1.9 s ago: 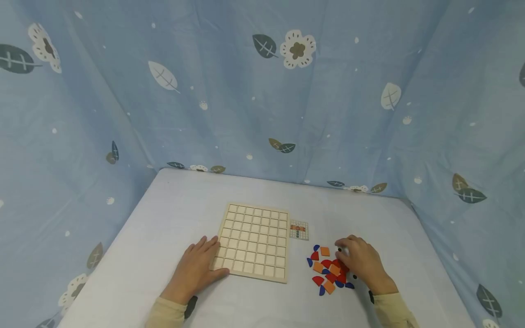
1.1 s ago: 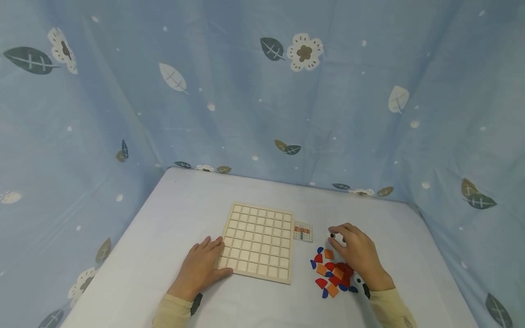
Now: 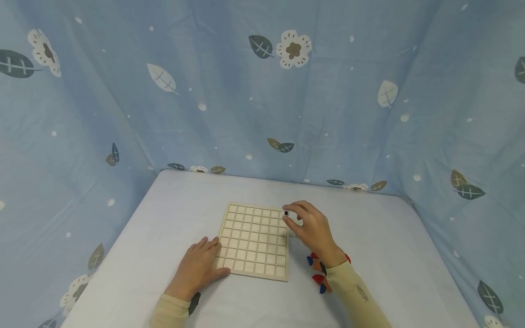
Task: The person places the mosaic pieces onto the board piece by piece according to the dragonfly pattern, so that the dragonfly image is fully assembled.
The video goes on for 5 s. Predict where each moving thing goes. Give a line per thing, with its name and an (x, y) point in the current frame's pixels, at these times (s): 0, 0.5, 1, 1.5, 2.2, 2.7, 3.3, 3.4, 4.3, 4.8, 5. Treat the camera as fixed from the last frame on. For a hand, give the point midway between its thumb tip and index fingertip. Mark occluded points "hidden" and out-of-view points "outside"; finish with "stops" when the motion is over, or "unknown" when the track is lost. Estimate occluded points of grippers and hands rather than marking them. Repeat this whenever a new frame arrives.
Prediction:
white eye tile: (286, 213) (265, 210) (251, 215) (249, 217) stops
right hand: (282, 216) (261, 212) (246, 217) (243, 220) (243, 221) (242, 221) (253, 227) (259, 231) (349, 264) (361, 284) (358, 287)

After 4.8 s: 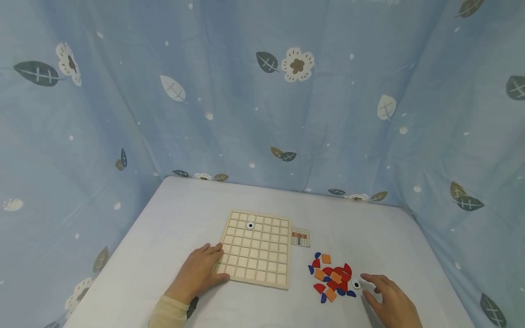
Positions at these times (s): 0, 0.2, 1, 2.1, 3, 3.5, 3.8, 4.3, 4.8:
white eye tile: (357, 285) (357, 285) (355, 288) (332, 260) (281, 228) (264, 225) (260, 224) stops
right hand: (363, 293) (360, 296) (355, 296) (331, 265) (280, 231) (262, 228) (258, 227) stops

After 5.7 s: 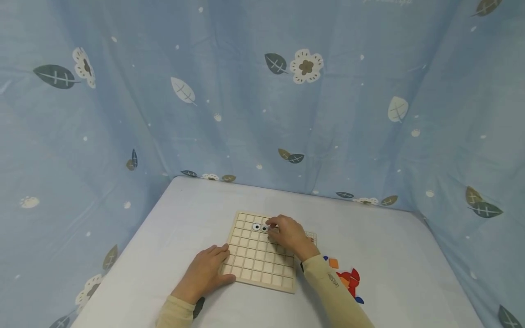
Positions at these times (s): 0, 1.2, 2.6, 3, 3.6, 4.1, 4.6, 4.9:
red quarter-circle tile: (323, 267) (323, 267) (322, 267) (322, 266) (309, 256) (290, 247) (274, 236) (265, 234)
right hand: (265, 230) (327, 262) (321, 274) (321, 274) (309, 262) (290, 251) (273, 240) (264, 239)

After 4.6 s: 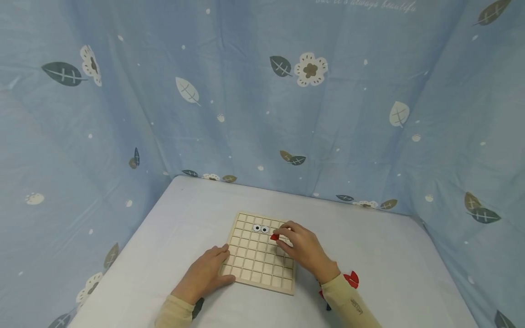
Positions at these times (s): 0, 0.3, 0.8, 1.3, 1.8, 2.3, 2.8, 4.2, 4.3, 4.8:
red quarter-circle tile: (275, 237) (266, 234) (257, 233) stops
right hand: (274, 241) (264, 239) (255, 237) (253, 240) (252, 240) (252, 239) (252, 240) (319, 235) (326, 238) (354, 271)

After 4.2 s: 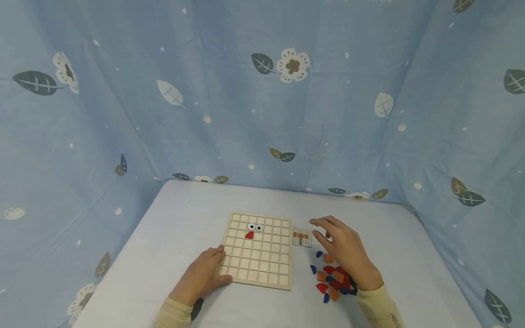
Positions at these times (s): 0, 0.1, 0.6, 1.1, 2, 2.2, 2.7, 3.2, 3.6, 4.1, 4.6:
red quarter-circle tile: (349, 267) (349, 267) (349, 267) (349, 267) (349, 264) (348, 263) (346, 262) (345, 260) (335, 252) (315, 247) (293, 246)
right hand: (311, 230) (318, 233) (348, 263) (351, 273) (348, 271) (348, 270) (346, 269) (344, 267) (333, 258) (314, 252) (291, 251)

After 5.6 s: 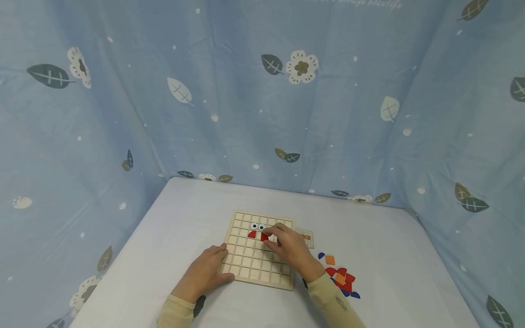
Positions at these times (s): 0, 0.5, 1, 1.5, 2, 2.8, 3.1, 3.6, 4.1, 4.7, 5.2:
right hand: (262, 241) (258, 237) (256, 236) (256, 236) (255, 238) (257, 237) (257, 238) (272, 244) (304, 250) (325, 267) (329, 275)

